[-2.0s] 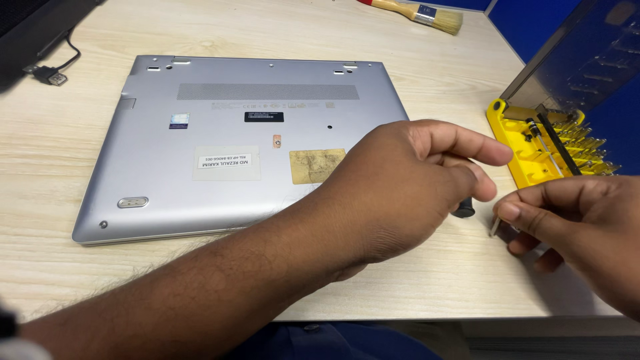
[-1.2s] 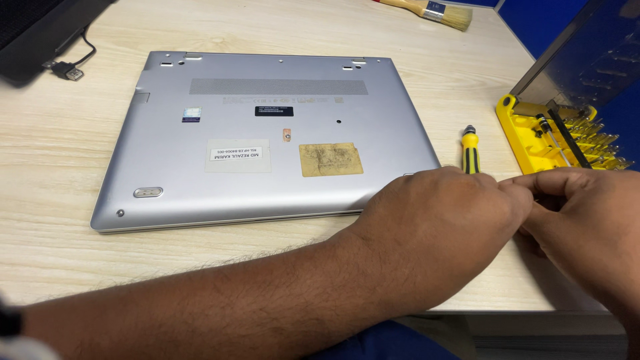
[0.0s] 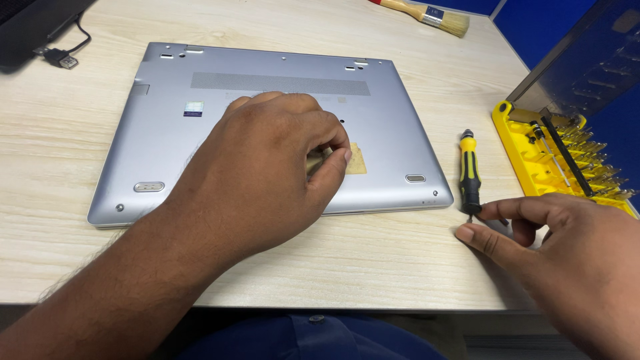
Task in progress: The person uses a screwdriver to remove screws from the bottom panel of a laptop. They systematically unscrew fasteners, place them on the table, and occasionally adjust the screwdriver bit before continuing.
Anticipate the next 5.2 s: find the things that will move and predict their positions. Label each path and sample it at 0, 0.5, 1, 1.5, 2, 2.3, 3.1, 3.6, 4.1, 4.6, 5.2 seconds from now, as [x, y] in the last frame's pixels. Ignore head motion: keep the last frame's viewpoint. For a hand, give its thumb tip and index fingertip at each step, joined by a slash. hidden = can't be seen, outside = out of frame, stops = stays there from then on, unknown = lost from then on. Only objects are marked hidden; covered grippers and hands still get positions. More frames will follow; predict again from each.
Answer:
short dark screwdriver bit: [470, 219] [466, 214] [436, 85] [439, 97] stops
slim silver screwdriver bit: hidden hidden hidden hidden [511, 121] [530, 141] [509, 128] [468, 104] [464, 127] stops
left hand: [340, 157]/[332, 159] [347, 183]/[333, 157] [352, 223]/[339, 157] [343, 221]/[333, 161] [328, 222]/[313, 168] [331, 223]/[315, 169] [334, 219]/[320, 164] [343, 213]/[331, 158] [346, 214]/[334, 158] [341, 216]/[326, 158] [337, 214]/[323, 156]
right hand: [464, 237]/[494, 223] [479, 229]/[504, 238] [443, 91]/[469, 90] [466, 87]/[478, 87] [513, 102]/[534, 30] [500, 110]/[521, 38] [496, 118]/[499, 110] [475, 104]/[479, 82] [479, 118]/[496, 100] [487, 211]/[506, 220] [530, 160]/[505, 147]

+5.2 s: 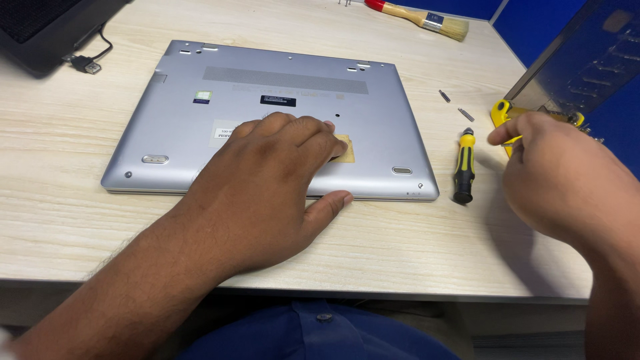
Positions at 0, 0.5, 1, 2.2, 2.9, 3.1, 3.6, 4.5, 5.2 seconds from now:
yellow and black screwdriver: [464, 166] [462, 166] [365, 128] [381, 152] [380, 172] [379, 176] [380, 194] [385, 189] [382, 194]
flat silver screwdriver bit: hidden hidden hidden [487, 90] [464, 130] [462, 135] [459, 158] [477, 148] [470, 159]
left hand: [345, 204]/[332, 150] [355, 204]/[355, 169] [388, 228]/[335, 223] [350, 197]/[333, 209] [347, 209]/[321, 224] [345, 211]/[319, 229] [337, 215]/[291, 253] [333, 218]/[294, 248] [334, 224]/[294, 249]
right hand: [535, 156]/[510, 145] [454, 153]/[500, 198] [373, 128]/[364, 155] [517, 72]/[492, 83] [490, 110]/[462, 124] [486, 124]/[461, 134] [473, 147]/[451, 148] [495, 130]/[467, 141] [489, 144]/[468, 145]

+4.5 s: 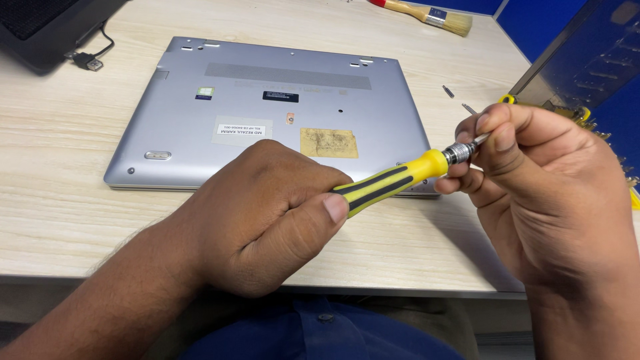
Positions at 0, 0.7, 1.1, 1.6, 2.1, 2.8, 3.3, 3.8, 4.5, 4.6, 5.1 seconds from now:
yellow and black screwdriver: [388, 181] [384, 185] [381, 184] [422, 158] [565, 124] [561, 167] [554, 192] [556, 195] [549, 207] [553, 189] [554, 152]
flat silver screwdriver bit: [481, 139] [473, 150] [467, 149] [519, 112] [536, 62] [462, 174] [453, 190] [453, 188] [450, 191] [452, 189] hidden
left hand: [335, 210]/[296, 241] [336, 215]/[296, 242] [336, 213]/[297, 238] [381, 217]/[346, 201] [359, 191]/[352, 176] [352, 194]/[352, 157] [353, 199]/[349, 159] [353, 199]/[349, 161] [352, 201]/[347, 164] [352, 199]/[347, 162] [289, 158]/[267, 116]
right hand: [498, 121]/[470, 133] [493, 135]/[472, 137] [476, 147]/[455, 143] [430, 155]/[396, 150] [582, 135]/[570, 112] [518, 156]/[516, 162] [494, 180]/[500, 181] [492, 176]/[499, 179] [471, 183]/[490, 191] [491, 168]/[504, 177] [512, 146]/[486, 165]

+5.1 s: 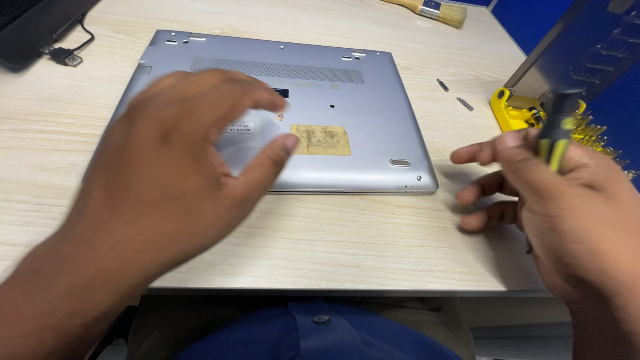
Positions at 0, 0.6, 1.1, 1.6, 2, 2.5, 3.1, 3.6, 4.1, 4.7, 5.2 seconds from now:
silver laptop: [267, 112] [275, 121] [264, 119] [289, 106] [295, 105] [302, 104] [297, 108] [296, 106] [297, 113] [281, 106] [277, 114]
yellow and black screwdriver: [553, 145] [518, 152] [471, 109] [467, 142] [463, 147] [468, 148] [465, 153] [464, 150] [438, 176] [469, 112] [449, 109]
left hand: [280, 153]/[258, 109] [187, 59]/[143, 29] [192, 194]/[105, 76] [178, 122]/[140, 72] [181, 90]/[173, 58] [212, 17]/[205, 20] [209, 19]/[203, 27] [193, 14]/[192, 17] [201, 17]/[202, 27] [124, 131]/[109, 126] [130, 140]/[121, 130]
right hand: [510, 139]/[483, 159] [468, 149]/[449, 160] [437, 121]/[432, 109] [433, 157]/[432, 163] [427, 159]/[427, 168] [427, 153]/[422, 157] [427, 159]/[422, 158] [423, 156]/[420, 157] [394, 219]/[417, 135] [433, 129]/[430, 118] [418, 130]/[420, 129]

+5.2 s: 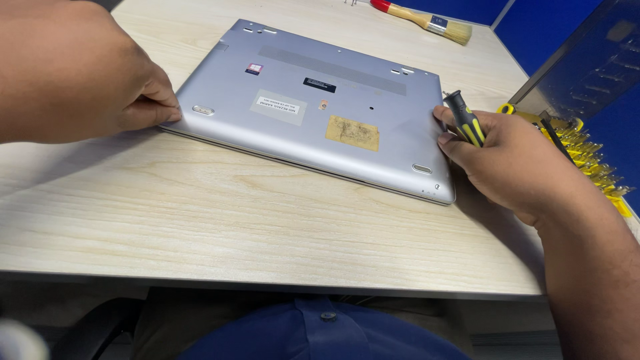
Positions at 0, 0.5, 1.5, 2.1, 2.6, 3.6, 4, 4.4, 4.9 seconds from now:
yellow and black screwdriver: [468, 123] [461, 121] [466, 123] [463, 123] [461, 126] [470, 122] [472, 123] [476, 123] [487, 123]
left hand: [163, 121]/[154, 111] [164, 127]/[128, 128] [173, 130]/[168, 109] [170, 129]/[150, 117] [166, 122]/[150, 118] [168, 137]/[153, 132] [171, 145]/[160, 138] [152, 120]/[146, 114] [174, 156]/[171, 139]
right hand: [438, 139]/[437, 139] [429, 138]/[436, 138] [436, 138]/[435, 119] [434, 139]/[434, 130] [437, 139]/[437, 133] [450, 143]/[441, 125] [450, 142]/[444, 120] [448, 140]/[449, 121] [456, 137]/[457, 121]

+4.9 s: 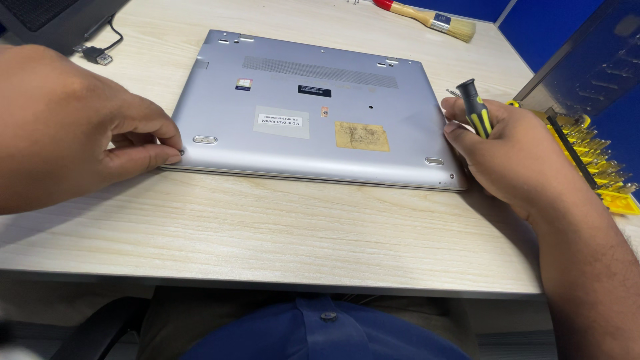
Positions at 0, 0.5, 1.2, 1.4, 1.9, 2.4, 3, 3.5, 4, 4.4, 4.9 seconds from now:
yellow and black screwdriver: [478, 114] [496, 109] [492, 114] [485, 120] [483, 125] [435, 130] [523, 81] [453, 77] [421, 149] [396, 175] [440, 146]
short dark screwdriver bit: [452, 94] [452, 94] [452, 94] [452, 94] [452, 94] [452, 94] [452, 94] hidden hidden hidden [330, 179]
flat silver screwdriver bit: hidden hidden hidden hidden hidden hidden [210, 107] [197, 113] [182, 121] [167, 129] [167, 129]
left hand: [169, 165]/[165, 148] [165, 149]/[139, 151] [176, 153]/[147, 143] [175, 152]/[133, 150] [162, 137]/[145, 143] [344, 190]/[339, 176] [200, 118]/[190, 112] [164, 121]/[150, 113] [278, 149]/[287, 145] [322, 196]/[326, 188] [315, 184]/[314, 183]
right hand: [449, 129]/[448, 114] [464, 119]/[462, 108] [459, 126]/[457, 118] [460, 132]/[475, 122] [487, 144]/[503, 139] [446, 110]/[430, 117] [494, 98]/[507, 102] [454, 93]/[477, 102] [362, 166]/[377, 177] [332, 188]/[345, 190] [398, 127]/[363, 153]

